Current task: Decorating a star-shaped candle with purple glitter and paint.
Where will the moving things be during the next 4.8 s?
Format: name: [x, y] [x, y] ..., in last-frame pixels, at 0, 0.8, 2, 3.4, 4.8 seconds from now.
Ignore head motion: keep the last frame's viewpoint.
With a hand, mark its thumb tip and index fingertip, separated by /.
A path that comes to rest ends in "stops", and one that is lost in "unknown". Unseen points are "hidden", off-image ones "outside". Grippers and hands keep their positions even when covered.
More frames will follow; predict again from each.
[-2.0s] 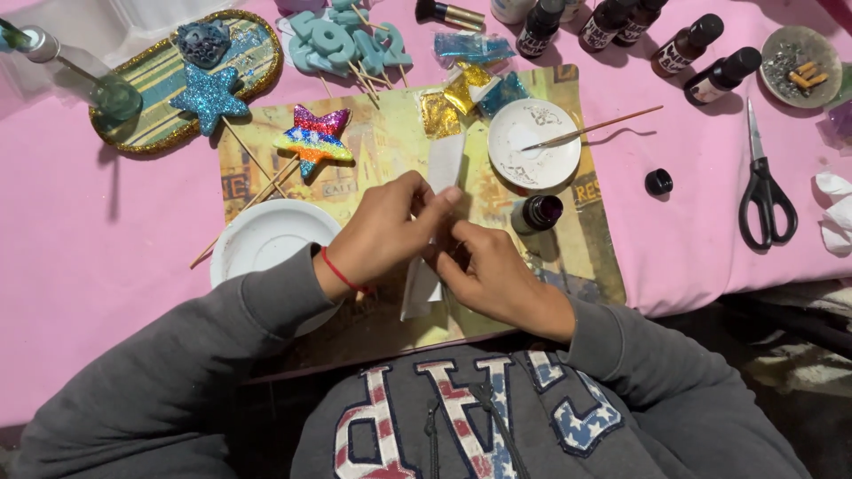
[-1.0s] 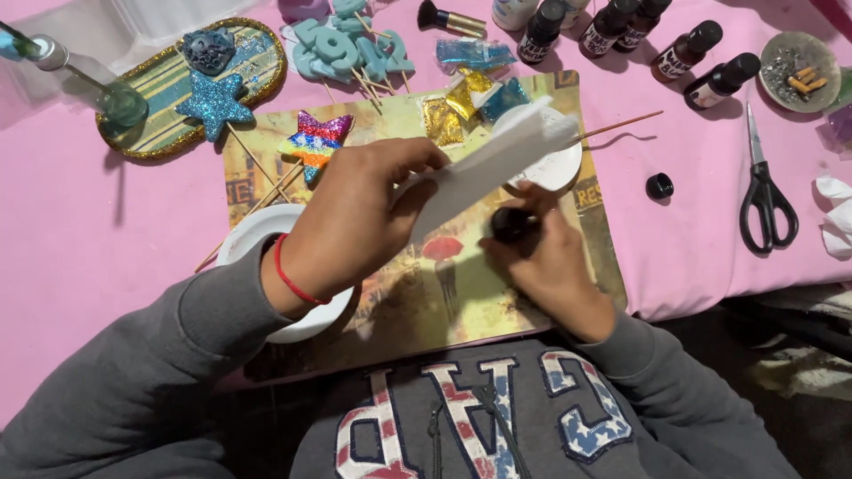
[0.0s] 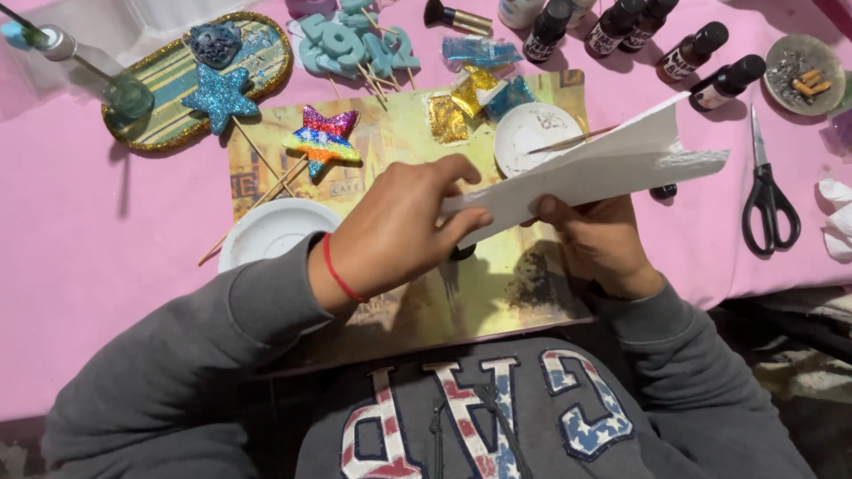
white paper towel: [579, 173] [585, 170] [548, 178] [542, 182] [522, 128]
left hand: [479, 219]/[470, 187] [451, 243]/[460, 227] [449, 250]/[455, 238] [439, 249]/[450, 241] [469, 242]/[433, 222]
right hand: [549, 207]/[549, 173] [533, 220]/[542, 190] [615, 153]/[646, 128] [597, 161]/[631, 124] [615, 68]/[612, 50]

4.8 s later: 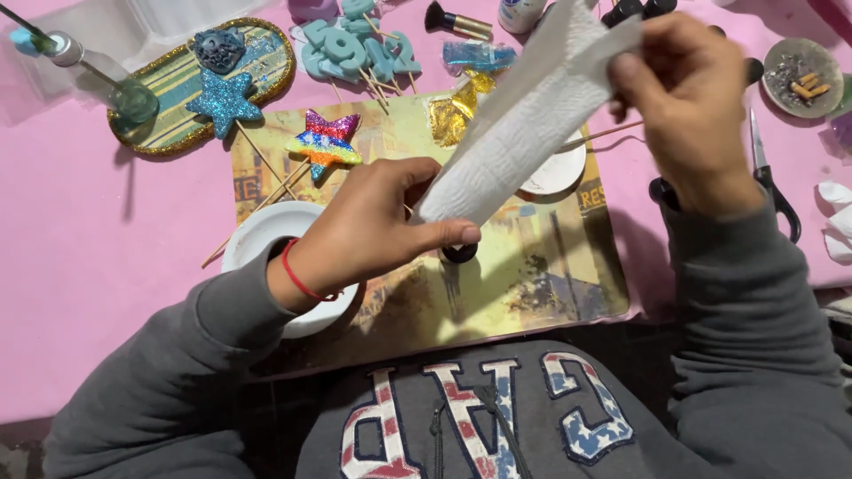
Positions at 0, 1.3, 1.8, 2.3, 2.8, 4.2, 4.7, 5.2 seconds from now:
white paper towel: [526, 122] [405, 203] [420, 233] [433, 178] stops
small dark bottle of purple glitter: [459, 249] [461, 240] [534, 223] [481, 257] [496, 251] [474, 262] [434, 255] [435, 252]
black bottle cap: [659, 190] [659, 190] [659, 190] [659, 190] [659, 190] [659, 190] [683, 208] [484, 244]
plain white saucer: [282, 259] [282, 259] [282, 259] [282, 259] [284, 274] [425, 252] stops
left hand: [473, 236]/[436, 217] [385, 212]/[358, 121] [398, 264]/[385, 200] [188, 286]/[161, 289] [222, 290]/[228, 279] [483, 296]/[479, 215] [464, 284]/[453, 238] [463, 268]/[453, 245]
right hand: [618, 64]/[615, 46] [449, 268]/[450, 184] [515, 252]/[544, 154] [470, 291]/[482, 211] [482, 283]/[496, 207] [464, 299]/[485, 223] [660, 218]/[683, 184] [494, 267]/[471, 233]

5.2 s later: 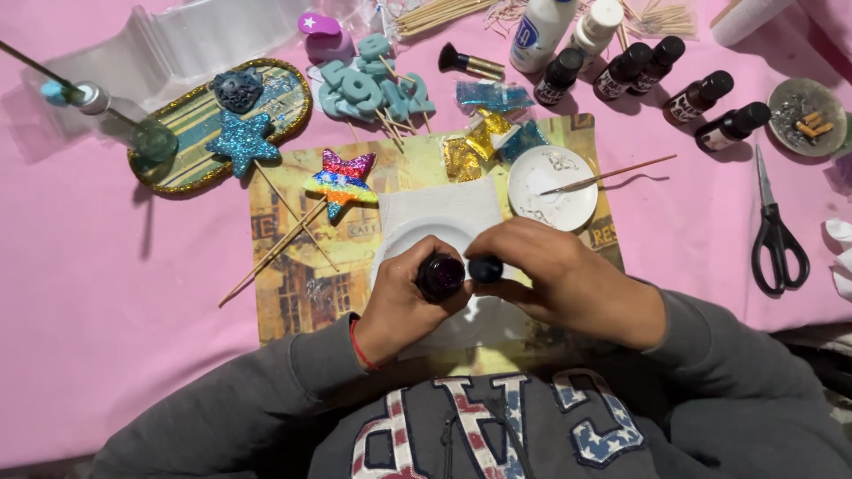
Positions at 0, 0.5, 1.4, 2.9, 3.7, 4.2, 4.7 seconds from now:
small dark bottle of purple glitter: [439, 277] [430, 279] [440, 335] [453, 305] [703, 227] [722, 161] [737, 165]
black bottle cap: [485, 269] [437, 277] [442, 329] [468, 295] [685, 180] [760, 140] [768, 153]
rainbow glitter star candle on a stick: [342, 181] [342, 181] [342, 181] [342, 181] [342, 185] [419, 161] [469, 208]
left hand: [467, 292]/[457, 270] [453, 290]/[450, 263] [469, 368]/[469, 355] [457, 335]/[458, 267] [283, 249]/[278, 243] [322, 226]/[321, 217] [359, 242]/[363, 233]
right hand: [495, 290]/[473, 259] [474, 289]/[446, 255] [459, 350]/[435, 319] [464, 294]/[498, 285] [747, 206]/[751, 250] [751, 140]/[770, 133] [678, 197]/[662, 201]

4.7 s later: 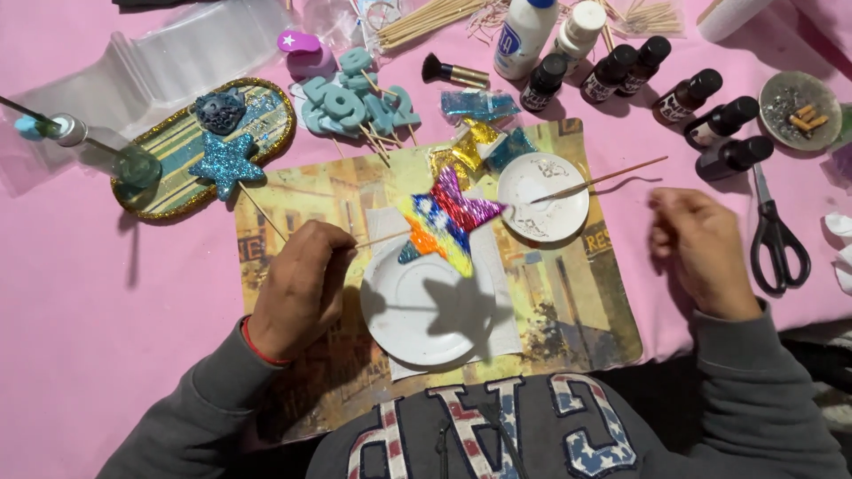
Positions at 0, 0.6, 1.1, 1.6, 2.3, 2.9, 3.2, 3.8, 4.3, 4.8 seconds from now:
rainbow glitter star candle on a stick: [446, 221] [460, 251] [452, 232] [447, 228] [450, 240] [431, 284] [421, 277] stops
thin paintbrush with orange-brown handle: [599, 180] [598, 173] [620, 175] [625, 181] [659, 167] [559, 206] [574, 245] [523, 243] [526, 242] [546, 285]
left hand: [348, 252]/[351, 243] [372, 272]/[373, 266] [359, 273]/[365, 267] [357, 270]/[361, 262] [357, 274]/[360, 262] [336, 265]/[347, 256] [330, 266]/[335, 255] [325, 254]/[336, 258] [330, 255]/[339, 262] [320, 254]/[338, 260]
right hand: [668, 195]/[653, 199] [601, 161]/[593, 163] [598, 176]/[596, 178] [598, 182]/[599, 184] [679, 145]/[663, 163] [527, 228]/[522, 225] [525, 260]/[521, 255] [479, 265]/[476, 264] [474, 258]/[471, 257] [495, 294]/[486, 293]

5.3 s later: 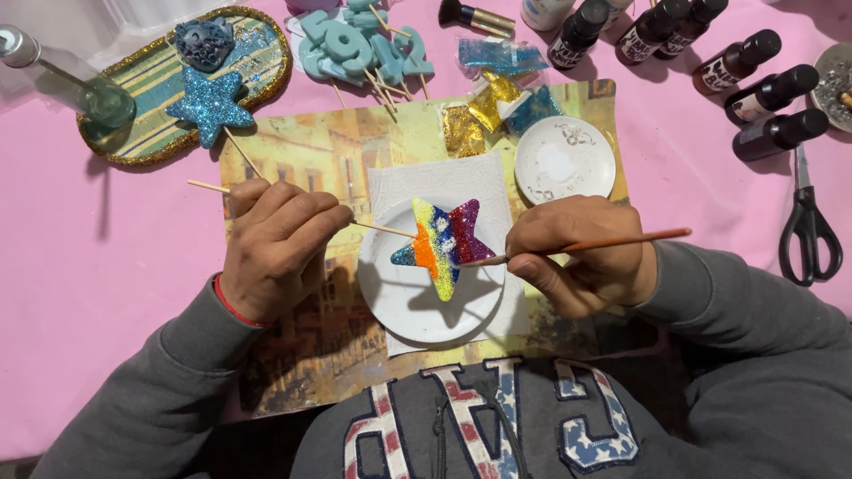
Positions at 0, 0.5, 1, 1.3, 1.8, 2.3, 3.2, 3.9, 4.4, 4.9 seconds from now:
thin paintbrush with orange-brown handle: [574, 247] [570, 251] [572, 254] [577, 248] [577, 247] [577, 257] [703, 142] [696, 107] [675, 89] [618, 190]
left hand: [329, 211]/[348, 219] [330, 214]/[348, 220] [329, 209]/[345, 219] [327, 213]/[346, 219] [327, 212]/[346, 221] [326, 212]/[344, 220] [335, 210]/[338, 205] [333, 210]/[337, 207] [331, 211]/[340, 211] [341, 233]/[354, 220]
right hand: [513, 254]/[506, 256] [514, 258]/[504, 259] [512, 261]/[505, 259] [513, 254]/[505, 253] [516, 251]/[509, 253] [518, 252]/[510, 251] [679, 122]/[676, 133] [667, 95]/[658, 115] [704, 51]/[680, 88] [563, 213]/[566, 196]

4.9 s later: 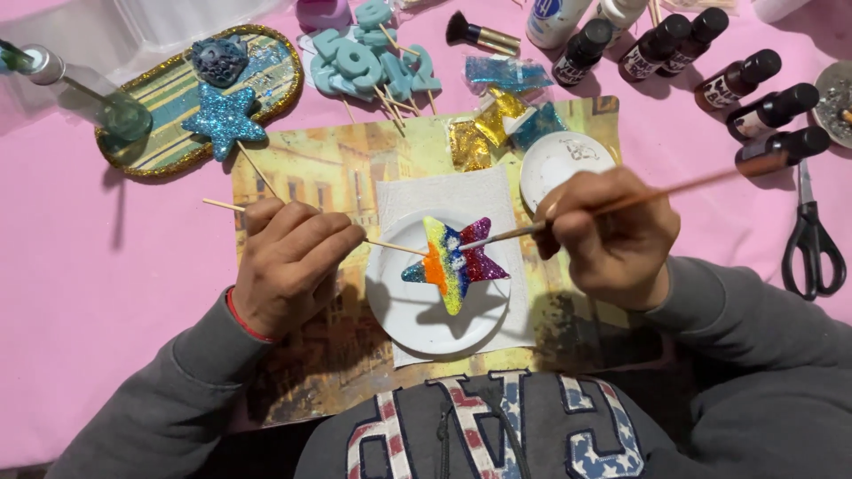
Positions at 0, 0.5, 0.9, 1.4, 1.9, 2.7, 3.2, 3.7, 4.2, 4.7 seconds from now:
rainbow glitter star candle on a stick: [451, 262] [448, 263] [448, 264] [446, 263] [445, 262] [444, 259] [444, 259] [444, 260] [440, 251] [435, 236]
thin paintbrush with orange-brown handle: [619, 204] [591, 245] [591, 248] [590, 248] [589, 249] [591, 290] [587, 305] [576, 295] [580, 305] [641, 193]
left hand: [348, 242]/[361, 230] [331, 239]/[356, 241] [331, 238]/[355, 242] [333, 237]/[355, 242] [334, 237]/[352, 241] [328, 227]/[350, 238] [329, 228]/[350, 238] [330, 229]/[351, 236] [326, 225]/[346, 232] [329, 216]/[334, 218]
right hand: [566, 226]/[568, 209] [532, 253]/[528, 250] [537, 254]/[525, 251] [533, 253]/[523, 253] [536, 253]/[523, 253] [546, 285]/[530, 277] [535, 299]/[519, 289] [533, 285]/[517, 271] [531, 300]/[521, 289] [647, 191]/[634, 189]

